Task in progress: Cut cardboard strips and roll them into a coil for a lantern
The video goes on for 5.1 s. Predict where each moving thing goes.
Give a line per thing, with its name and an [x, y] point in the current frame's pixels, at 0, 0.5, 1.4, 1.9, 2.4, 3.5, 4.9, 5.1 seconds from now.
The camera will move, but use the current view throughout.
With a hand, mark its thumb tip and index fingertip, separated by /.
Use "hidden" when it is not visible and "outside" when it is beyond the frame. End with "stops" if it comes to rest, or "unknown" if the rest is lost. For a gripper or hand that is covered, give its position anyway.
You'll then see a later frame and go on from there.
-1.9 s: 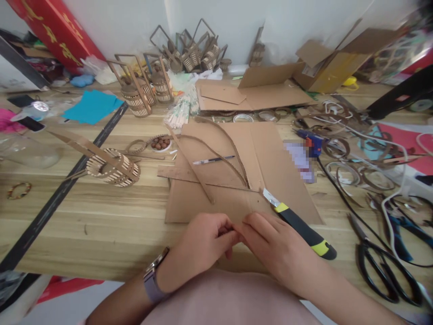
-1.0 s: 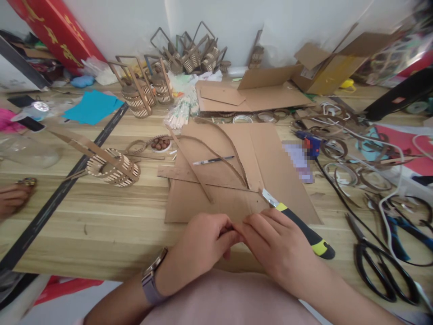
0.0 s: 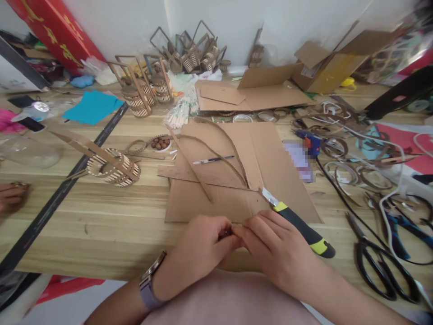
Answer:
rolled brown cardboard strip: [229, 232] [235, 234] [240, 242] [231, 230] [246, 237] [242, 234] [240, 237] [230, 229]
left hand: [239, 236]/[228, 251] [241, 239]/[236, 251] [242, 247]/[237, 260] [241, 233]/[229, 251] [242, 241]/[236, 255] [243, 233]/[241, 249] [237, 234]/[225, 252] [238, 233]/[227, 252]
right hand: [249, 233]/[239, 241] [245, 232]/[234, 237] [247, 235]/[238, 240] [247, 235]/[233, 235] [245, 240]/[248, 240] [241, 234]/[239, 235] [244, 233]/[235, 238] [246, 235]/[236, 243]

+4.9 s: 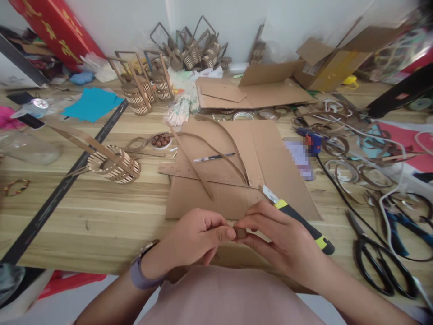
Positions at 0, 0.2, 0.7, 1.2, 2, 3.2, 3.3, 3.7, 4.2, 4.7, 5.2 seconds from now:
rolled brown cardboard strip: [240, 233] [230, 225] [231, 235] [244, 239] [237, 237] [237, 238] [243, 240] [230, 231] [233, 236] [238, 233] [228, 228]
left hand: [238, 230]/[226, 248] [239, 229]/[228, 248] [246, 241]/[234, 254] [243, 241]/[231, 253] [248, 245]/[243, 257] [251, 243]/[244, 257] [248, 242]/[235, 261] [240, 235]/[227, 253] [248, 242]/[237, 254] [236, 234]/[217, 258] [238, 229]/[222, 247]
right hand: [245, 229]/[235, 234] [246, 231]/[236, 239] [248, 234]/[231, 228] [246, 237]/[235, 235] [250, 239]/[237, 236] [249, 237]/[238, 233] [248, 236]/[238, 233] [247, 237]/[231, 231] [242, 233]/[229, 227] [247, 227]/[234, 226] [242, 228]/[230, 226]

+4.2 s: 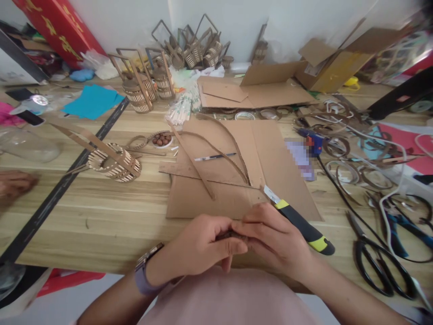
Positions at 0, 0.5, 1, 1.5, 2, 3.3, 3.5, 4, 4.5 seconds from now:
rolled brown cardboard strip: [235, 236] [240, 233] [230, 228] [244, 236] [228, 229] [235, 237] [243, 235] [239, 230] [236, 230]
left hand: [250, 243]/[239, 254] [238, 234]/[219, 257] [240, 229]/[223, 247] [241, 239]/[236, 250] [242, 230]/[225, 246] [249, 243]/[233, 254] [246, 239]/[235, 252] [239, 229]/[224, 251] [247, 234]/[229, 247]
right hand: [244, 233]/[231, 227] [249, 227]/[236, 226] [244, 228]/[232, 226] [244, 230]/[237, 228] [244, 228]/[231, 225] [247, 232]/[232, 228] [248, 229]/[235, 228] [247, 226]/[234, 225] [243, 224]/[233, 222]

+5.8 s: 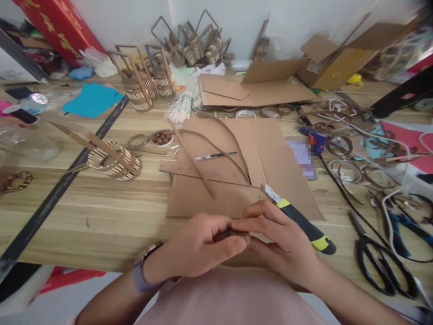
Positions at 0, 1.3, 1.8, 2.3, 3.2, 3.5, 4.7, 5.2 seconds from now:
rolled brown cardboard strip: [237, 237] [241, 236] [231, 230] [237, 238] [251, 243] [253, 250] [248, 239] [229, 216]
left hand: [249, 239]/[234, 251] [241, 229]/[235, 247] [244, 234]/[227, 247] [250, 241]/[242, 249] [231, 219]/[232, 257] [250, 244]/[228, 258] [252, 249]/[240, 245] [238, 223]/[235, 216]
right hand: [243, 231]/[232, 227] [239, 232]/[234, 229] [248, 231]/[233, 227] [243, 232]/[232, 228] [242, 239]/[243, 234] [238, 245]/[240, 239] [233, 234]/[229, 236] [241, 217]/[237, 218]

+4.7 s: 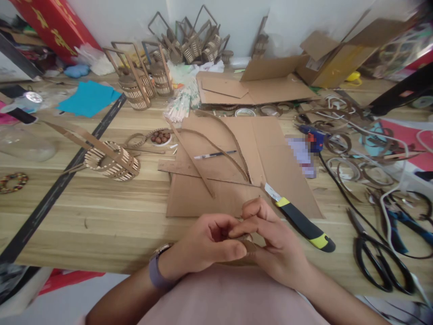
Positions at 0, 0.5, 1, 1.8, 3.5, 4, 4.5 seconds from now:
rolled brown cardboard strip: [249, 239] [229, 215] [229, 213] [218, 212] [192, 198] [198, 200] [250, 226]
left hand: [253, 250]/[241, 245] [239, 223]/[235, 215] [239, 221]/[237, 218] [224, 220]/[224, 215] [196, 198]/[195, 194] [199, 202]/[201, 197] [265, 248]/[260, 222]
right hand: [234, 234]/[230, 236] [241, 217]/[237, 217] [237, 212]/[237, 221] [230, 208]/[230, 217] unknown

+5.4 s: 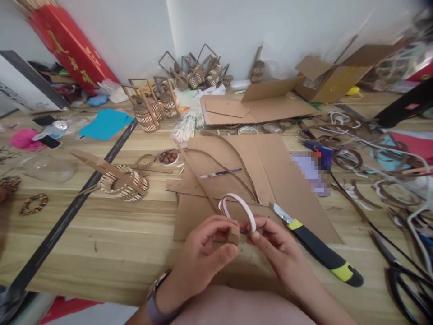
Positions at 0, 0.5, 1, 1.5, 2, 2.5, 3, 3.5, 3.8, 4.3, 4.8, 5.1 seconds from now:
rolled brown cardboard strip: [233, 237] [246, 251] [250, 259] [248, 274] [241, 258] [242, 265] [245, 282] [220, 228] [228, 233] [234, 236] [241, 239] [242, 241]
thin white tape roll: [237, 214] [225, 214] [225, 218] [237, 229] [224, 222] [225, 225] [231, 233] [211, 210] stops
small piece of white tape: hidden hidden hidden hidden hidden hidden [280, 211] [247, 204] [249, 204] [251, 221] [251, 236] [250, 239]
left hand: [242, 248]/[243, 234] [258, 267]/[251, 242] [263, 273]/[255, 249] [265, 300]/[256, 263] [251, 273]/[243, 247] [255, 279]/[245, 256] [256, 302]/[249, 265] [222, 233]/[221, 223] [231, 238]/[232, 226] [243, 246]/[240, 232] [252, 250]/[247, 233] [253, 253]/[248, 235]
right hand: [250, 231]/[244, 234] [260, 221]/[251, 217] [247, 228]/[243, 223] [256, 217]/[258, 221] [276, 214]/[267, 209] [258, 223]/[254, 228] [274, 210]/[272, 216] [242, 237]/[245, 204] [240, 234]/[248, 202] [258, 234]/[253, 219] [254, 236]/[254, 236] [252, 237]/[253, 239]

